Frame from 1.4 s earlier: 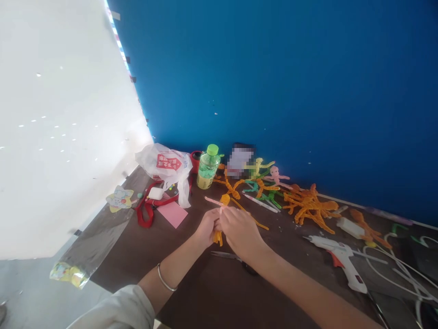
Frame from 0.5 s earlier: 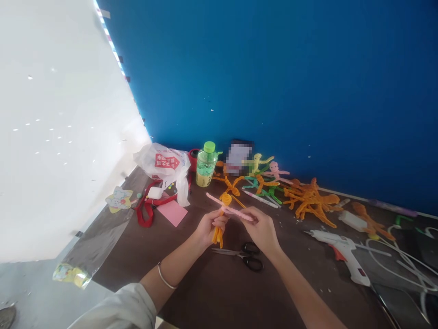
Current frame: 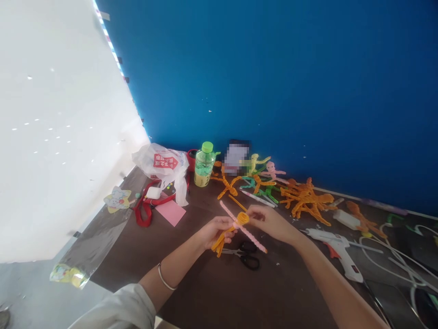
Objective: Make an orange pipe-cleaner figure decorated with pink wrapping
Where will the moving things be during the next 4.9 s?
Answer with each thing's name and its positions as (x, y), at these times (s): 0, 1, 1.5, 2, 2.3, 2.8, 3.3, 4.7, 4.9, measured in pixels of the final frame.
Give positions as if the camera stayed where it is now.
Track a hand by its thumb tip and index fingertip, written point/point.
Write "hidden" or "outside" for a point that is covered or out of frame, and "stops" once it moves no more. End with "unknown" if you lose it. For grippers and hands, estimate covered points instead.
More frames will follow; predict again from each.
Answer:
orange pipe-cleaner figure with pink wrapping: (235, 227) (243, 240) (222, 206) (220, 205) (222, 207) (223, 209) (229, 213) (230, 211) (230, 210)
left hand: (234, 224)/(237, 226) (244, 235)/(244, 239) (223, 211)/(219, 214) (218, 204)/(220, 204) (220, 205)/(222, 210) (221, 208)/(223, 209) (226, 213)/(225, 217) (230, 213)/(230, 216) (230, 213)/(229, 218)
right hand: (246, 217)/(247, 221) (229, 217)/(226, 221) (224, 214)/(217, 220) (241, 216)/(228, 209) (225, 213)/(221, 209) (227, 210)/(227, 210) (231, 214)/(232, 215) (236, 216)/(234, 212) (236, 215)/(235, 215)

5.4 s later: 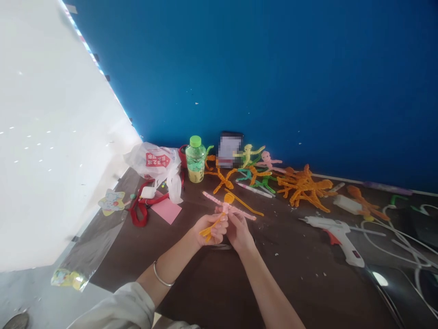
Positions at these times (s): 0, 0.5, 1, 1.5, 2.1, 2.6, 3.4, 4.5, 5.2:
left hand: (223, 214)/(221, 219) (229, 216)/(229, 215) (224, 208)/(227, 216) (224, 209)/(224, 216) (222, 218)/(215, 222) (227, 215)/(225, 207) (222, 207)/(222, 212) (230, 214)/(228, 211) (226, 212)/(229, 216)
right hand: (229, 211)/(225, 211) (233, 208)/(232, 210) (233, 210)/(231, 212) (232, 209)/(232, 210) (227, 212)/(225, 212) (232, 209)/(232, 209) (229, 211)/(227, 208) (235, 209)/(234, 210) (231, 210)/(229, 212)

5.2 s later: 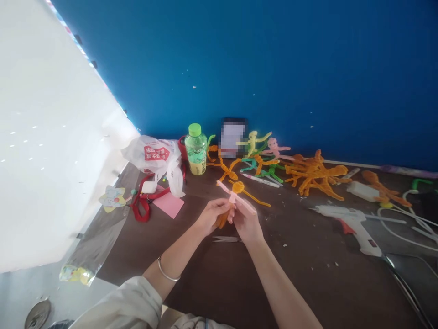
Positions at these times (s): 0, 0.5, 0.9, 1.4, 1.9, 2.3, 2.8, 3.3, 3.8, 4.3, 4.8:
orange pipe-cleaner figure with pink wrapping: (232, 199) (235, 201) (235, 197) (234, 199) (233, 204) (238, 198) (235, 197) (234, 198) (235, 196) (235, 199) (238, 208)
left hand: (230, 204)/(233, 208) (231, 205)/(235, 216) (233, 209)/(235, 205) (230, 202)/(233, 206) (228, 209)/(227, 212) (234, 205)/(229, 200) (230, 201)/(229, 208) (230, 208)/(231, 211) (231, 208)/(234, 204) (234, 208)/(235, 208) (233, 217)/(234, 221)
right hand: (236, 201)/(234, 204) (236, 202)/(234, 202) (238, 202)/(240, 205) (237, 202)/(237, 203) (234, 206)/(232, 206) (238, 201)/(236, 199) (235, 202)/(235, 201) (236, 202)/(233, 203) (236, 202)/(235, 200) (236, 203)/(238, 201) (237, 213)/(240, 208)

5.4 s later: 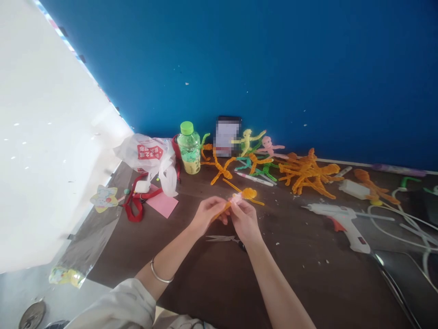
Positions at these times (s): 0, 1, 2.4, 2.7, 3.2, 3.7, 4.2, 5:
orange pipe-cleaner figure with pink wrapping: (235, 201) (227, 193) (212, 194) (210, 193) (213, 194) stops
left hand: (226, 206)/(227, 208) (224, 201)/(229, 207) (214, 192)/(217, 196) (211, 190)/(213, 195) (214, 193)/(218, 197) (217, 197)/(218, 200) (218, 197)/(217, 197) (220, 200)/(222, 196)
right hand: (231, 204)/(231, 205) (229, 203)/(227, 198) (230, 205)/(220, 201) (227, 209)/(216, 203) (221, 209)/(218, 203) (226, 203)/(224, 212) (223, 208)/(220, 208) (227, 207)/(221, 203)

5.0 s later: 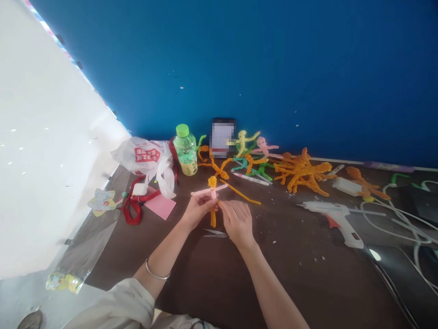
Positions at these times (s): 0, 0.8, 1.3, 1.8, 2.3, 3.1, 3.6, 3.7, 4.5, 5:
left hand: (217, 200)/(219, 196) (217, 201)/(220, 196) (214, 202)/(216, 194) (214, 202)/(217, 195) (213, 198)/(215, 197) (213, 196)/(210, 194) stops

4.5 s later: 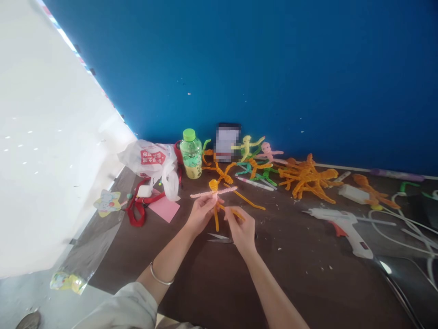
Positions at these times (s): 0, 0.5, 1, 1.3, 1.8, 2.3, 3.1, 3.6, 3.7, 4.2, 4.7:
left hand: (217, 199)/(219, 199) (215, 199)/(216, 199) (213, 195)/(213, 197) (212, 195)/(213, 197) (213, 197)/(213, 194) stops
right hand: (227, 208)/(224, 214) (227, 206)/(225, 212) (227, 212)/(224, 204) (228, 211)/(224, 206) (228, 209)/(224, 204) (228, 211)/(218, 208) (227, 206)/(225, 215) (223, 209)/(229, 209) (223, 212)/(228, 208) (227, 210)/(223, 206) (225, 208)/(222, 205)

